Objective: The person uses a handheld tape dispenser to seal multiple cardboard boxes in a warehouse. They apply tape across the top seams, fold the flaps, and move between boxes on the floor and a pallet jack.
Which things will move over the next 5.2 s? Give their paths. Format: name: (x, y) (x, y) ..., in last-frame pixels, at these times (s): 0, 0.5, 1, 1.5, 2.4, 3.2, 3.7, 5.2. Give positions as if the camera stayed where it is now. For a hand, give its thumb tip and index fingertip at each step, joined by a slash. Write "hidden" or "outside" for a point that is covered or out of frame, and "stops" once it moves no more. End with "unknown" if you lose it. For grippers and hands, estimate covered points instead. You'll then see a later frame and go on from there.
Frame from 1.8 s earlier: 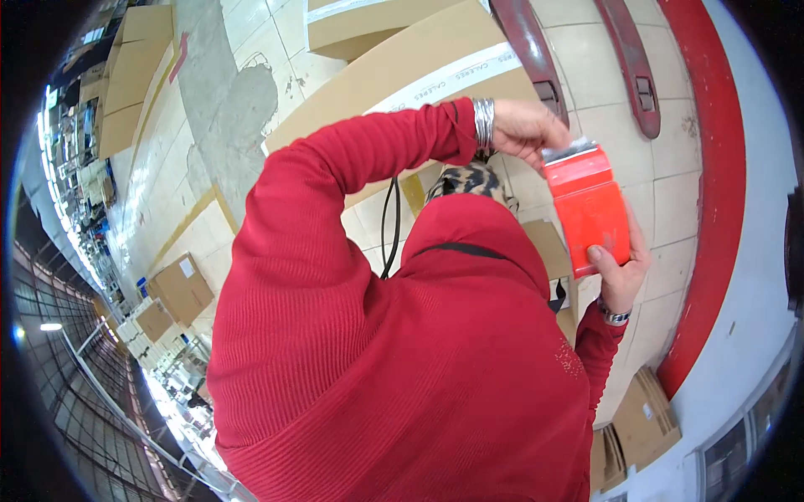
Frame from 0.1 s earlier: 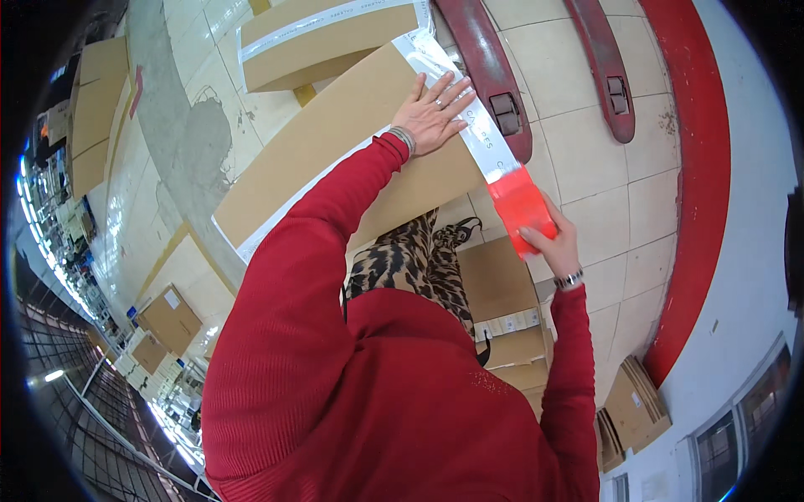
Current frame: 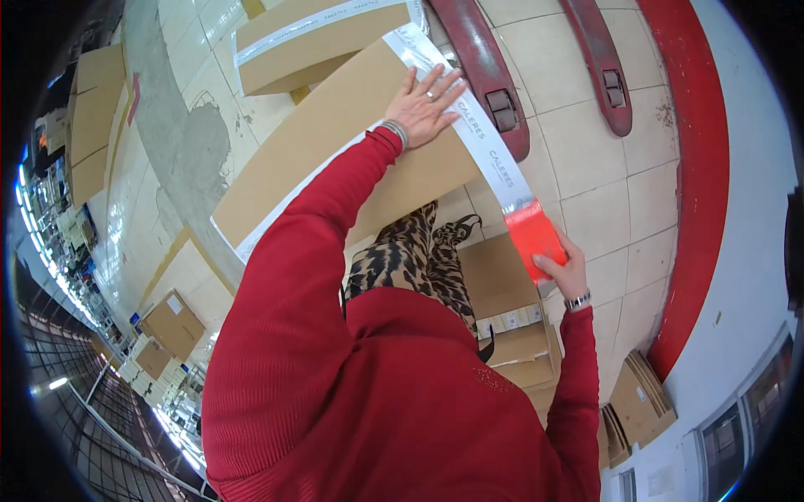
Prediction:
red tape dispenser: (535, 240) (507, 177) (514, 318) (459, 322) (368, 334) (355, 321) (348, 313) (434, 371)
cardboard carton of shoeboxes: (502, 301) (502, 301) (502, 301) (502, 301) (502, 301) (478, 306) (474, 306) (440, 261)
left hand: (457, 116)/(463, 86) (485, 168)/(484, 149) (400, 36)/(382, 27) (472, 166)/(478, 142) (479, 231)/(477, 215) (486, 227)/(478, 217) (534, 241)/(552, 230) (466, 249)/(500, 244)
right hand: (535, 252)/(546, 217) (477, 192)/(496, 168) (511, 315)/(526, 309) (462, 317)/(472, 315) (376, 328)/(380, 335) (361, 296)/(361, 300) (354, 304)/(353, 306) (424, 364)/(429, 366)

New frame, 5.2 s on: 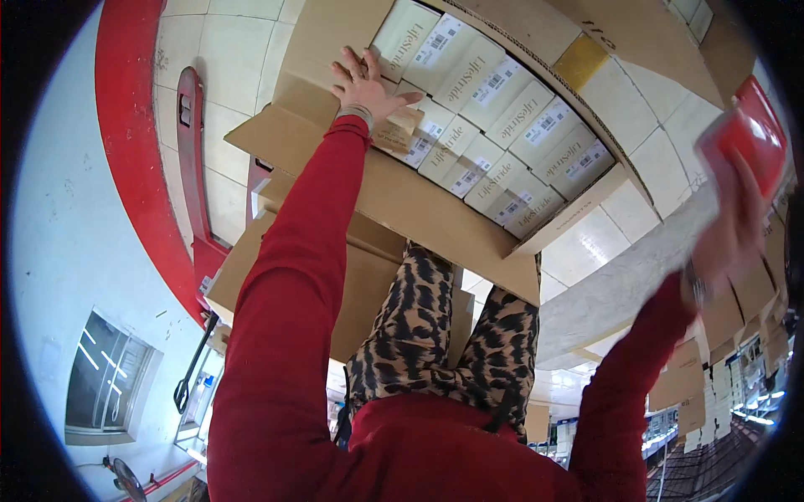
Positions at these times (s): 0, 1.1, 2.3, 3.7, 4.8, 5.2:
red tape dispenser: (746, 144) (618, 84) (596, 118) (539, 79) (430, 126) (387, 84)
cardboard carton of shoeboxes: (459, 138) (428, 129) (434, 123) (434, 104) (441, 112) (441, 112)
left hand: (417, 95)/(362, 49) (488, 155)/(483, 111) (401, 81)/(363, 50) (385, 49)/(374, 18) (384, 72)/(381, 75) (288, 18)/(285, 23)
right hand: (725, 183)/(732, 159) (586, 99)/(587, 87) (545, 144)/(546, 123) (531, 113)/(561, 55) (437, 151)/(447, 98) (381, 97)/(397, 58)

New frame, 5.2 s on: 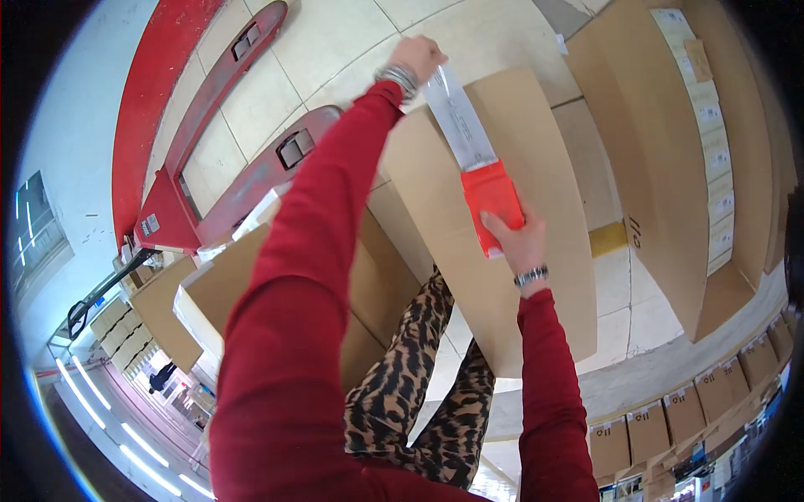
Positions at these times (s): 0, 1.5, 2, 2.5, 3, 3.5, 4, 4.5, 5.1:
red tape dispenser: (492, 206) (517, 281) (521, 331) (531, 369) (532, 351) (504, 376) (525, 401) (518, 414) (520, 394)
left hand: (445, 60)/(434, 59) (502, 126)/(505, 86) (522, 260)/(536, 227) (522, 318)/(540, 300) (519, 342)/(538, 327) (514, 347)/(519, 340) (556, 367)/(541, 364) (541, 390)/(534, 391) (602, 322)/(604, 315)
right hand: (485, 218)/(511, 186) (516, 297)/(534, 265) (518, 347)/(539, 323) (523, 384)/(543, 360) (519, 356)/(534, 343) (502, 378)/(516, 372) (517, 412)/(527, 401) (506, 427)/(521, 415) (517, 402)/(523, 390)

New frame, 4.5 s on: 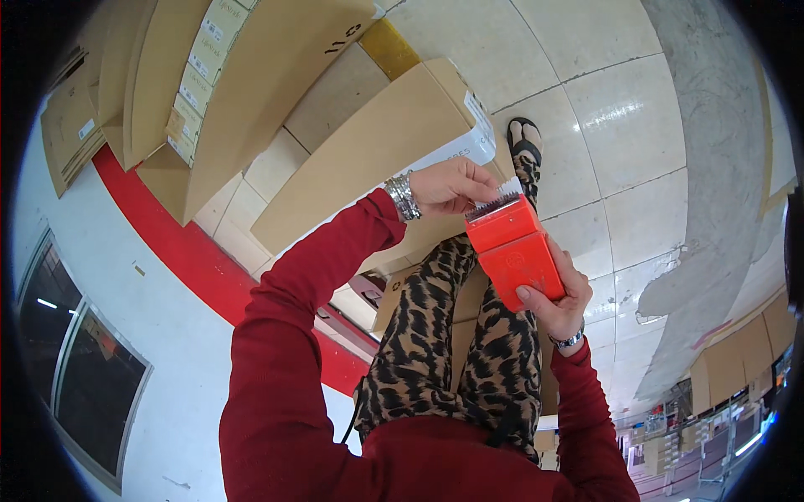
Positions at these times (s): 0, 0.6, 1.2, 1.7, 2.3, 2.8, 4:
red tape dispenser: (514, 251) (517, 214) (515, 203) (531, 232) (566, 241) (570, 225) (444, 206)
left hand: (493, 187)/(498, 198) (421, 44)/(415, 42) (490, 141)/(497, 106) (484, 145)/(485, 112) (512, 175)/(516, 146) (411, 87)/(404, 84) (386, 160)/(410, 153)
right hand: (519, 287)/(545, 235) (522, 228)/(540, 192) (522, 224)/(537, 191) (527, 242)/(546, 221) (558, 243)/(578, 226) (563, 222)/(583, 195) (440, 225)/(439, 165)

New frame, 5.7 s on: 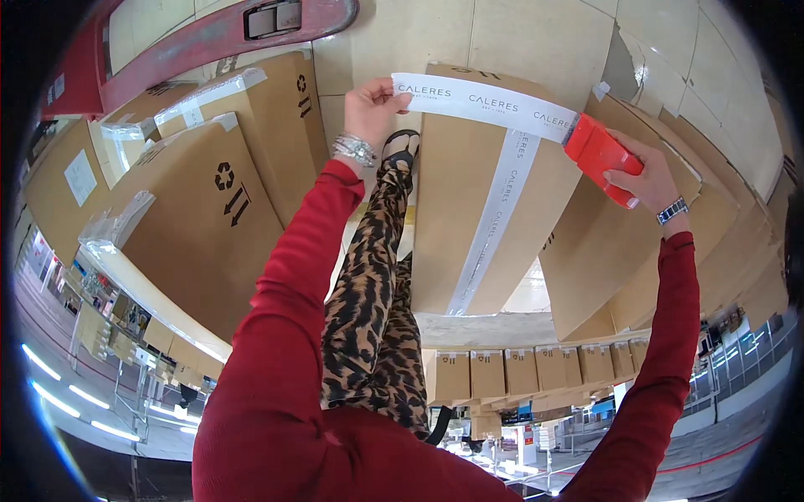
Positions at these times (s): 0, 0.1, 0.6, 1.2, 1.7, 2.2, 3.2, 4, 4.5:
red tape dispenser: (603, 158) (597, 158) (595, 149) (651, 182) (604, 178) (592, 211) (573, 209) (501, 306) (522, 331)
cardboard carton of shoeboxes: (492, 201) (492, 201) (492, 201) (492, 201) (492, 201) (492, 201) (482, 210) (400, 199) (400, 179)
left hand: (411, 97)/(407, 83) (411, 99)/(406, 84) (505, 156)/(520, 120) (516, 170)/(527, 132) (546, 157)/(542, 111) (593, 126)/(582, 120) (450, 77)/(433, 78) (403, 212)/(401, 191) (477, 282)/(480, 268)
right hand: (611, 173)/(610, 131) (608, 172)/(606, 131) (604, 163)/(601, 124) (655, 199)/(658, 162) (585, 176)/(615, 168) (573, 197)/(615, 213) (544, 202)/(575, 193) (488, 306)/(503, 300) (524, 329)/(526, 327)

